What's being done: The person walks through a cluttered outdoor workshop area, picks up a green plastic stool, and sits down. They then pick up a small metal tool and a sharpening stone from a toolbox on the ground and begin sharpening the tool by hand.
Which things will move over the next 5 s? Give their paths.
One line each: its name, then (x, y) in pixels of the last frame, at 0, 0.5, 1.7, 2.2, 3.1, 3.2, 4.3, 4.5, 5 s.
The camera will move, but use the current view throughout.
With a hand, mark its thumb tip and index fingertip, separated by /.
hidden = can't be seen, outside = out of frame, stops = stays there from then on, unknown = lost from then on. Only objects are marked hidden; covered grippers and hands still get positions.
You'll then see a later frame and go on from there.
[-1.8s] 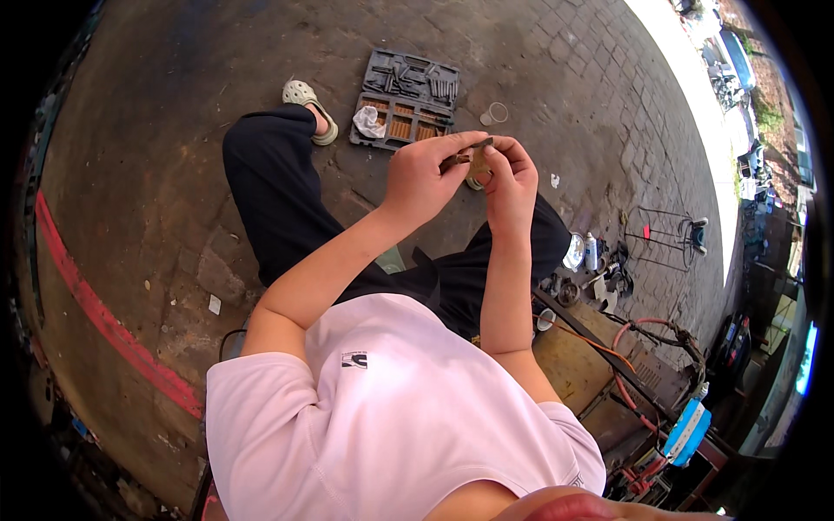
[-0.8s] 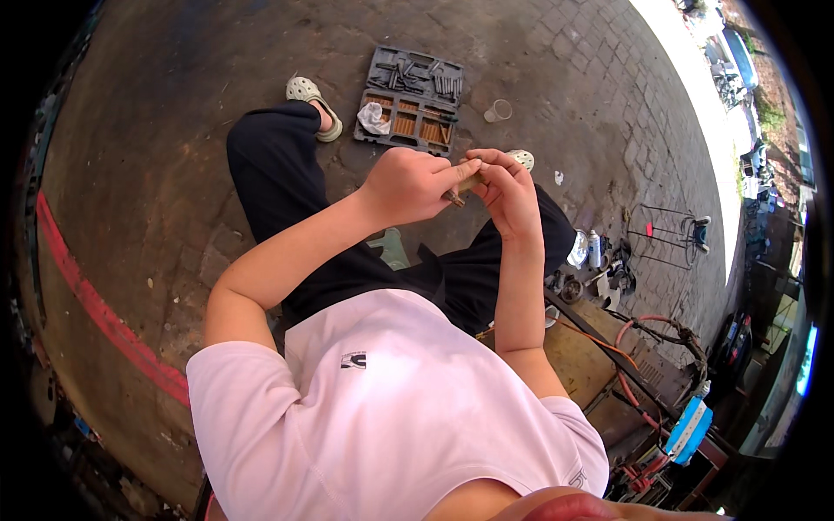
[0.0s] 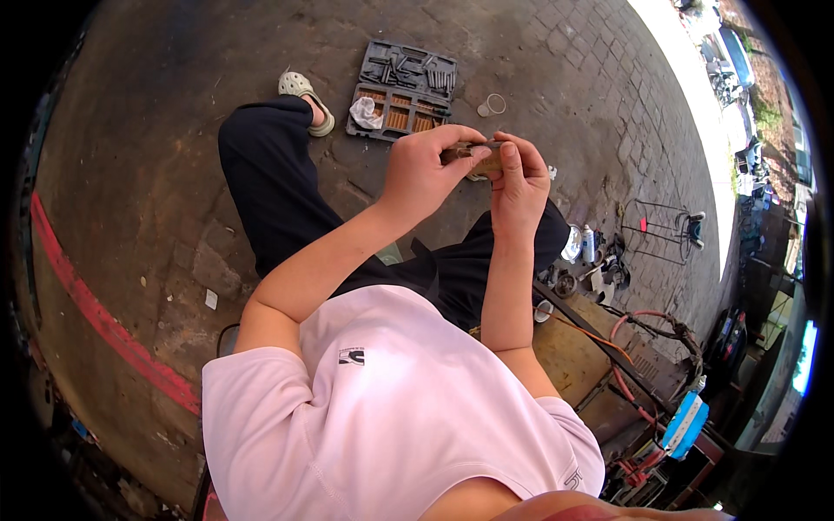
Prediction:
small dark metal tool: (453, 152) (470, 166) (455, 147) stops
left hand: (483, 153)/(479, 137) (479, 153)/(483, 139) (463, 158)/(466, 145) (467, 158)/(468, 146) (464, 155)/(459, 150) (464, 155)/(458, 149) (477, 155)/(469, 152) (474, 157)/(469, 150) (473, 150)/(469, 137)
right hand: (506, 145)/(500, 136) (505, 148)/(502, 141) (486, 149)/(485, 140) (496, 142)/(490, 141) (479, 143)/(477, 132) (479, 143)/(476, 131) (501, 141)/(493, 132) (499, 141)/(491, 136) (497, 140)/(498, 129)

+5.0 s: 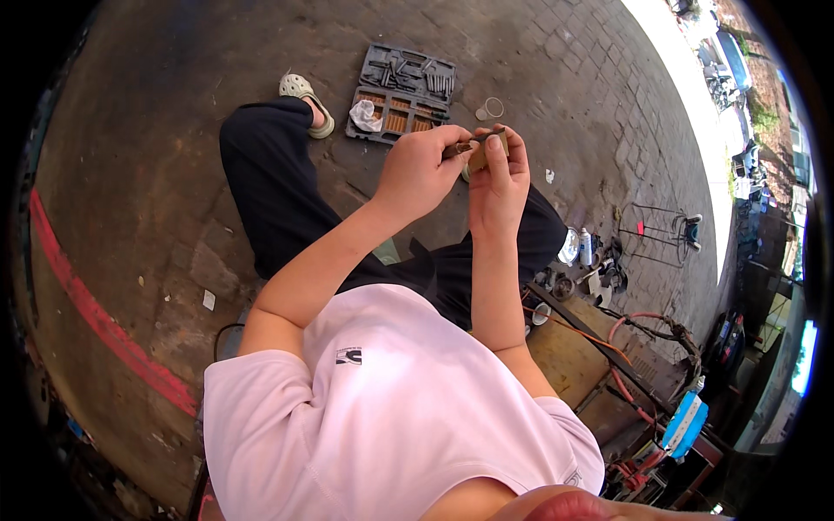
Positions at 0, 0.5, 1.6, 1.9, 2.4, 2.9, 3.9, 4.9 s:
small dark metal tool: (453, 148) (442, 148) (412, 122) (415, 125) (419, 131) (425, 128) (419, 131) (414, 128)
flat brown sharpening stone: (483, 150) (511, 150) (471, 164) (468, 171) (463, 181) (468, 183) (458, 176) (465, 180)
left hand: (471, 148)/(467, 136) (451, 152)/(453, 139) (383, 62)/(417, 81) (373, 67)/(412, 83) (384, 74)/(422, 94) (392, 71)/(426, 92) (392, 68)/(419, 94) (382, 62)/(413, 87)
right hand: (495, 138)/(495, 128) (502, 142)/(506, 140) (451, 166)/(459, 151) (449, 172)/(455, 159) (450, 176)/(457, 165) (452, 177)/(460, 165) (442, 170)/(449, 158) (438, 171)/(447, 164)

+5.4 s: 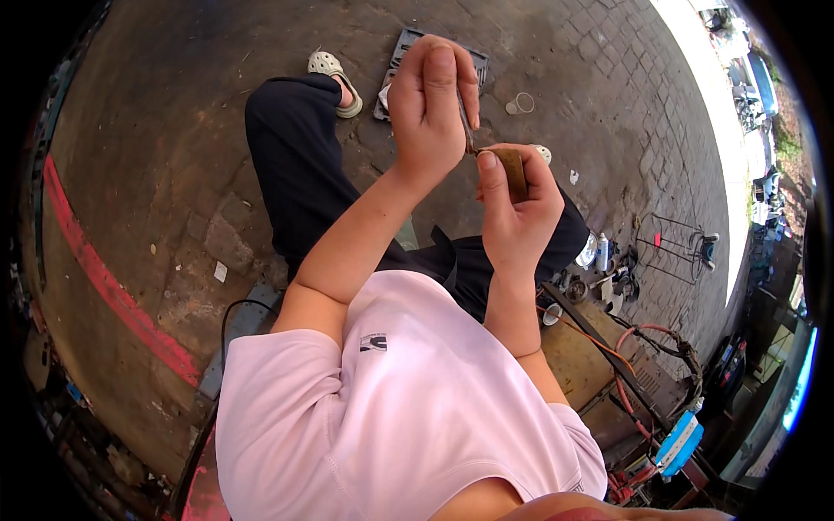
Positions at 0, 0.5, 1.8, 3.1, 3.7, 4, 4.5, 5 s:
small dark metal tool: (464, 117) (465, 119) (462, 107) (458, 111) (456, 103) (460, 100) (456, 95) (464, 99)
flat brown sharpening stone: (509, 172) (508, 167) (509, 166) (503, 170) (502, 158) (502, 148) (503, 164) (506, 172)
left hand: (438, 49)/(468, 76) (444, 48)/(471, 81) (437, 35)/(467, 64) (431, 39)/(458, 73) (435, 31)/(463, 65) (434, 30)/(467, 67) (428, 22)/(465, 58) (435, 31)/(470, 67)
right hand: (483, 157)/(487, 160) (480, 154)/(490, 156) (486, 145)/(491, 147) (477, 147)/(482, 153) (474, 141)/(481, 147) (472, 133)/(476, 142) (477, 144)/(483, 144) (479, 151)/(491, 151)

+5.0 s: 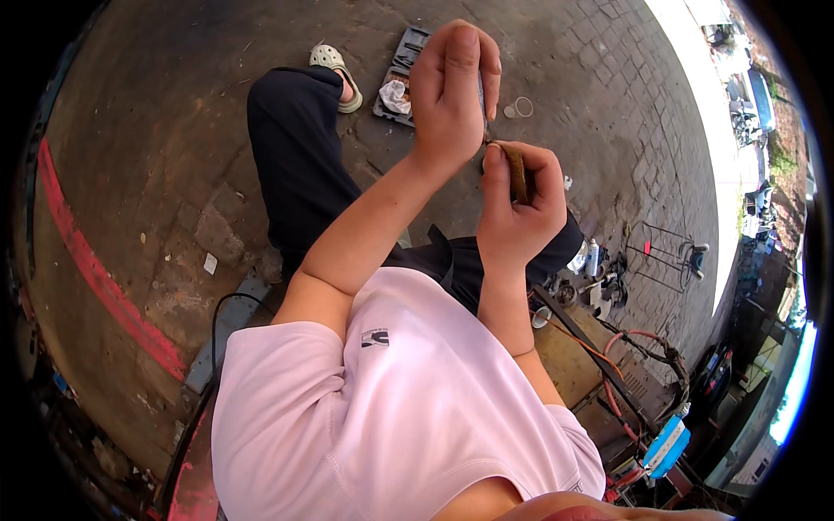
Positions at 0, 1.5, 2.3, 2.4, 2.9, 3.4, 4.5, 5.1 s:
small dark metal tool: (482, 99) (489, 105) (492, 106) (497, 105) (498, 105) (501, 105) (506, 109) (509, 107)
flat brown sharpening stone: (515, 173) (524, 188) (510, 179) (518, 180) (529, 184) (528, 181) (530, 190) (522, 187)
left hand: (461, 29)/(490, 68) (458, 37)/(498, 79) (469, 35)/(505, 82) (470, 29)/(506, 76) (471, 24)/(507, 73) (478, 31)/(512, 81) (485, 38)/(516, 82) (490, 26)/(524, 79)
right hand: (490, 151)/(501, 152) (499, 160)/(511, 155) (488, 163)/(502, 156) (489, 162)/(504, 154) (499, 162)/(510, 157) (500, 160)/(513, 158) (504, 163)/(519, 163) (496, 164)/(511, 162)

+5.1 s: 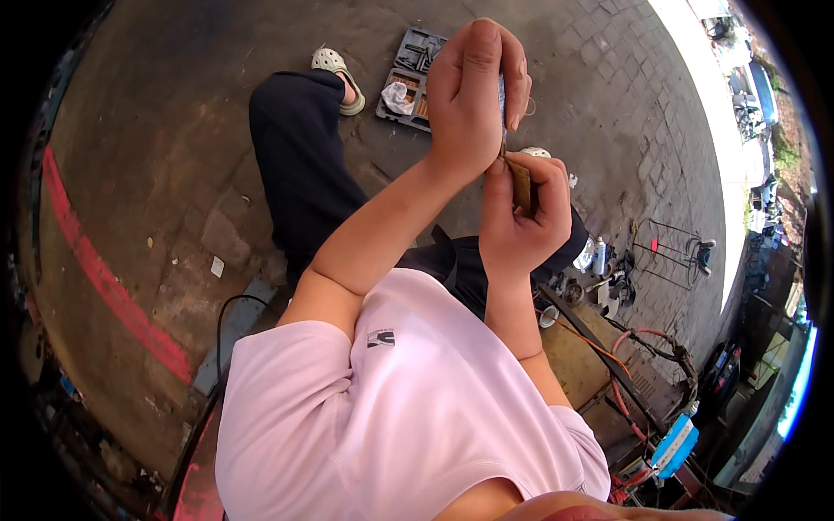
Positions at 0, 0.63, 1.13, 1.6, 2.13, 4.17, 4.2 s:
flat brown sharpening stone: (520, 185) (536, 184) (530, 182) (525, 189) (528, 188) (555, 209) (554, 209)
left hand: (479, 24)/(516, 75) (485, 21)/(516, 76) (474, 24)/(510, 74) (474, 28)/(508, 79) (481, 29)/(513, 78) (446, 6)/(511, 62) (446, 6)/(511, 62)
right hand: (493, 162)/(508, 160) (501, 158)/(518, 157) (499, 157)/(515, 156) (503, 161)/(514, 160) (508, 160)/(517, 161) (517, 181)/(534, 176) (514, 182)/(533, 177)

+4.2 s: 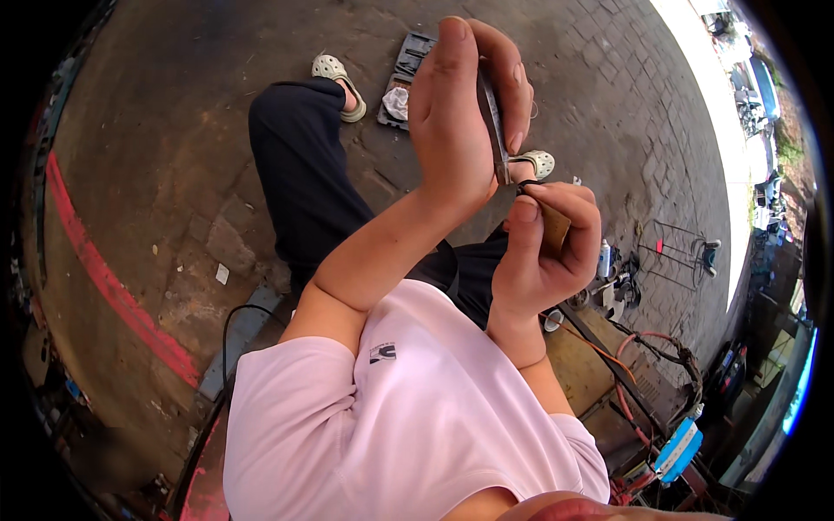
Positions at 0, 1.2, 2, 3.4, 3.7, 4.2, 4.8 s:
flat brown sharpening stone: (553, 225) (536, 208) (537, 206) (526, 208) stops
left hand: (437, 19)/(507, 76) (457, 32)/(510, 91) (453, 32)/(513, 89) (450, 32)/(512, 96) (449, 33)/(507, 96) (451, 41)/(511, 101) (451, 40)/(508, 100)
right hand: (512, 198)/(531, 194) (498, 181)/(518, 182) (506, 183)/(512, 183) (492, 180)/(513, 185) stops

